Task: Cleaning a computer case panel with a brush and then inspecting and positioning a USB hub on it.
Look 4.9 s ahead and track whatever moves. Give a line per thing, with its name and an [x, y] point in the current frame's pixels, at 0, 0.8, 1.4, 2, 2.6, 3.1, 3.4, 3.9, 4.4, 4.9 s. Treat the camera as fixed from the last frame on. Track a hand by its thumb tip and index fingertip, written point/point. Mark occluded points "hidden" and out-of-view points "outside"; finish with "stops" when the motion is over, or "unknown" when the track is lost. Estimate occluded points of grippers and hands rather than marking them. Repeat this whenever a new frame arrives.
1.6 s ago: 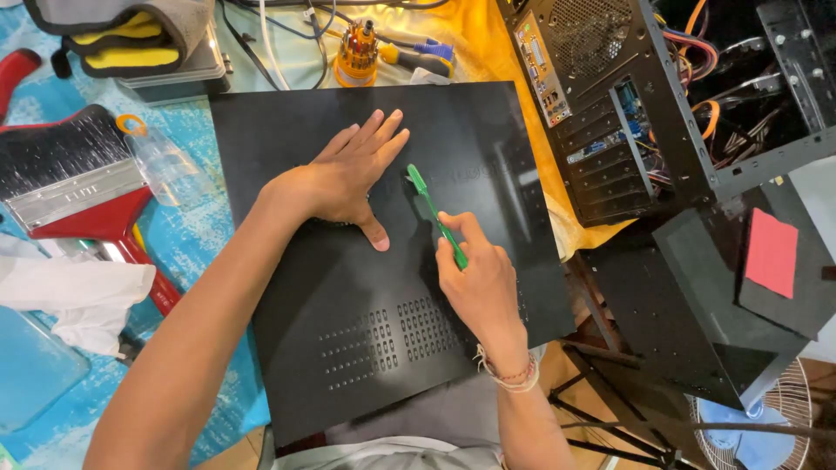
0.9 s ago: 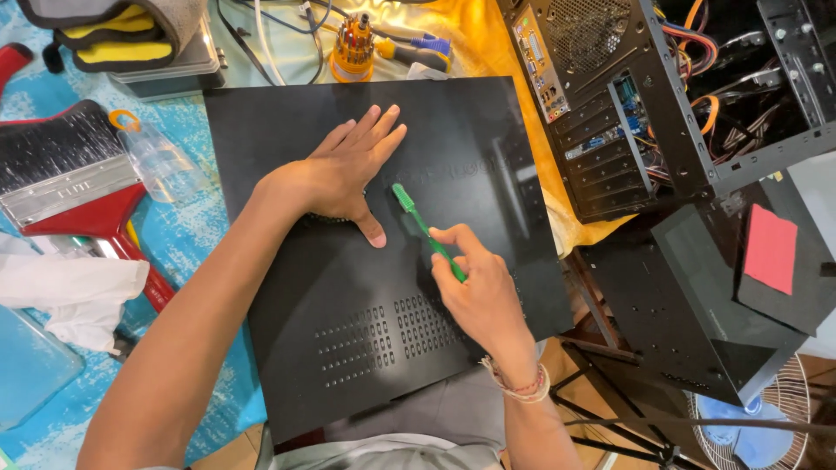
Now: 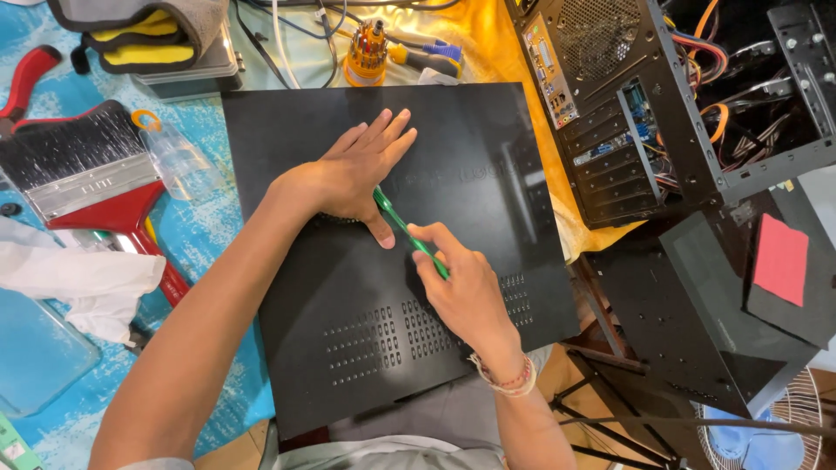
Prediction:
green toothbrush: [411, 235] [444, 233] [442, 217] [441, 227] [498, 217] [505, 209] [480, 181] [494, 189] [523, 192] [537, 157]
left hand: [392, 257]/[417, 124] [390, 258]/[416, 125] [392, 259]/[416, 126] [428, 260]/[425, 135] [444, 269]/[445, 160] [446, 267]/[445, 160] [445, 267]/[438, 150] stops
right hand: [426, 254]/[410, 240] [456, 260]/[443, 240] [456, 240]/[442, 220] [452, 249]/[437, 231] [504, 241]/[496, 222] [510, 232]/[501, 213] [484, 202]/[479, 179] [496, 210]/[490, 191] [523, 211]/[520, 195] [538, 176]/[535, 156]

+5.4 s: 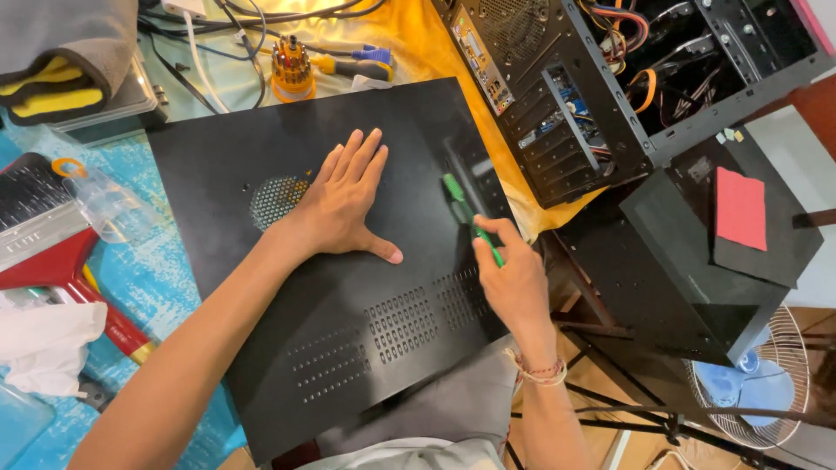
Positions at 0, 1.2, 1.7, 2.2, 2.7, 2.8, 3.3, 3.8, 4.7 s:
green toothbrush: [474, 222] [354, 249] [382, 250] [512, 298] [513, 305] [520, 319] [512, 305] [507, 302] [525, 340]
left hand: [403, 267]/[383, 153] [338, 248]/[277, 155] [347, 250]/[291, 167] [459, 310]/[458, 233] [483, 337]/[481, 248] stops
right hand: [481, 242]/[474, 222] [371, 270]/[358, 255] [401, 268]/[387, 256] [527, 323]/[512, 300] [522, 326]/[509, 311] [532, 340]/[518, 323] [522, 329]/[513, 306] [517, 325]/[508, 303] [535, 356]/[526, 350]

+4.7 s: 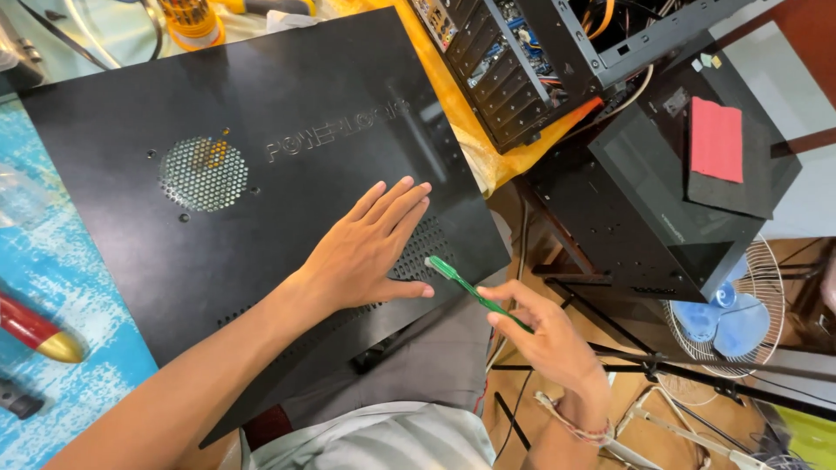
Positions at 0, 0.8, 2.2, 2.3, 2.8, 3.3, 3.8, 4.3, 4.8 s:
green toothbrush: [479, 298] [484, 271] [458, 266] [460, 271] [456, 257] [474, 298] [466, 294] [453, 259] [471, 299]
left hand: [435, 295]/[424, 201] [366, 167]/[401, 171] [432, 291]/[424, 204] stops
right hand: [490, 313]/[482, 307] [496, 296]/[485, 268] [467, 293]/[459, 270] [469, 297]/[462, 273] [469, 282]/[454, 259] [482, 323]/[475, 300] [475, 319]/[466, 296] [465, 284]/[450, 254] [481, 323]/[472, 298]

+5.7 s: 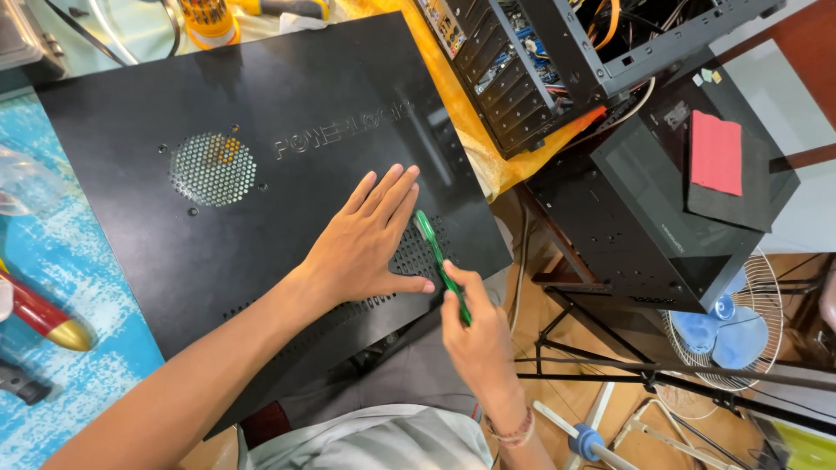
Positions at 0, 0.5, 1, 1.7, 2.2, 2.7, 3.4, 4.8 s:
green toothbrush: [443, 268] [463, 309] [447, 290] [444, 285] [439, 283] [451, 314] [444, 309] [425, 305]
left hand: [435, 293]/[414, 188] [433, 293]/[414, 188] [433, 294]/[415, 187] [417, 282]/[414, 187] [419, 280]/[413, 189] [419, 278]/[414, 188] [418, 283]/[414, 187] [392, 320]/[414, 195]
right hand: [452, 295]/[442, 269] [473, 334]/[460, 308] [459, 318]/[445, 294] [457, 313]/[443, 285] [449, 311]/[437, 283] [463, 347]/[449, 320] [457, 338]/[443, 317] [441, 336]/[427, 314]

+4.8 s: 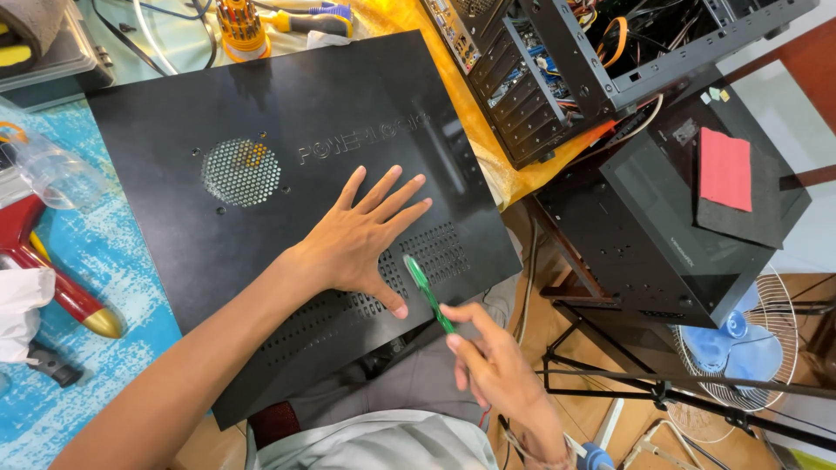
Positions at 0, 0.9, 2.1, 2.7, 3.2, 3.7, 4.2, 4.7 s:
green toothbrush: [436, 308] [437, 310] [441, 302] [317, 259] [150, 294] [158, 284] stops
white multi-port USB hub: hidden hidden hidden outside outside outside outside [47, 311]
left hand: [403, 322]/[428, 201] [404, 322]/[429, 200] [409, 296]/[432, 222] [238, 296]/[238, 282] [106, 350]/[82, 331] outside outside outside
right hand: [452, 339]/[437, 317] [453, 337]/[438, 314] [458, 332]/[439, 311] [318, 275]/[324, 266] [26, 338]/[48, 338] outside [3, 258]/[9, 182] [167, 289]/[147, 228]

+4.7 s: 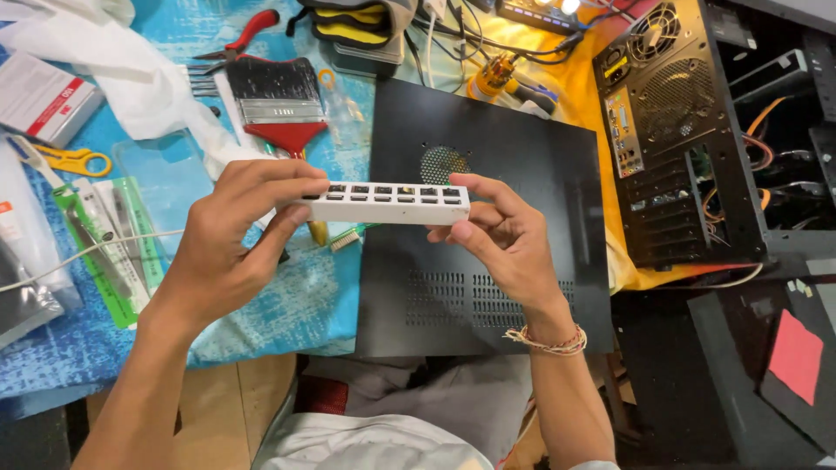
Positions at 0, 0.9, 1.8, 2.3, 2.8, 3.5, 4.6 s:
white multi-port USB hub: [379, 202] [431, 252] [461, 246] [461, 251] [463, 242] [463, 244] [457, 250]
left hand: [306, 213]/[326, 185] [396, 283]/[415, 243] [501, 199]/[495, 209] [501, 204]/[491, 210] [493, 206]/[497, 203] [495, 215]/[501, 207] [501, 218]/[496, 214]
right hand: [455, 225]/[453, 181] [508, 239]/[490, 215] [512, 209]/[505, 190] [499, 205]/[489, 196] [511, 203]/[499, 192] [508, 204]/[499, 192] [505, 199]/[497, 209]

